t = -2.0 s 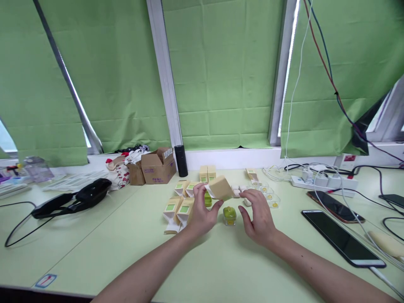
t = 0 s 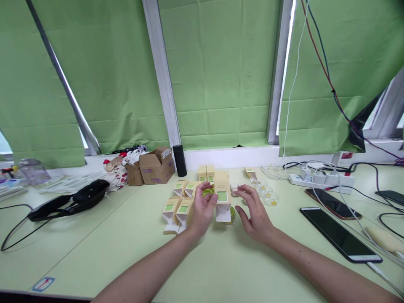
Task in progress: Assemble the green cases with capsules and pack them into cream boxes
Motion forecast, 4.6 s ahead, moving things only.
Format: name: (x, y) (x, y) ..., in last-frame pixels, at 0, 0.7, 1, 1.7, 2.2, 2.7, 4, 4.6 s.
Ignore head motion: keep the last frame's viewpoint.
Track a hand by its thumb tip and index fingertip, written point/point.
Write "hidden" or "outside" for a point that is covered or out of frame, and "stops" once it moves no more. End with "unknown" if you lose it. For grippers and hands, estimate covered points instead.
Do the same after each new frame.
cream box with green label: (222, 194) (224, 196) (225, 197) (227, 196) (226, 196) (227, 196) (231, 193) (229, 194)
left hand: (217, 194)/(210, 185) (218, 193)/(213, 188) (219, 194)/(216, 190) (225, 204)/(223, 192) (224, 202)/(222, 193) (224, 202)/(223, 194) (236, 220)/(227, 189) (231, 211)/(225, 191)

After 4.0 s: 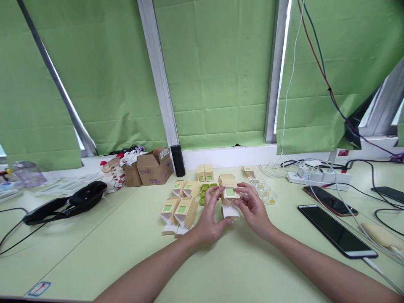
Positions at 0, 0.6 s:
left hand: (234, 220)/(226, 189) (229, 211)/(223, 190)

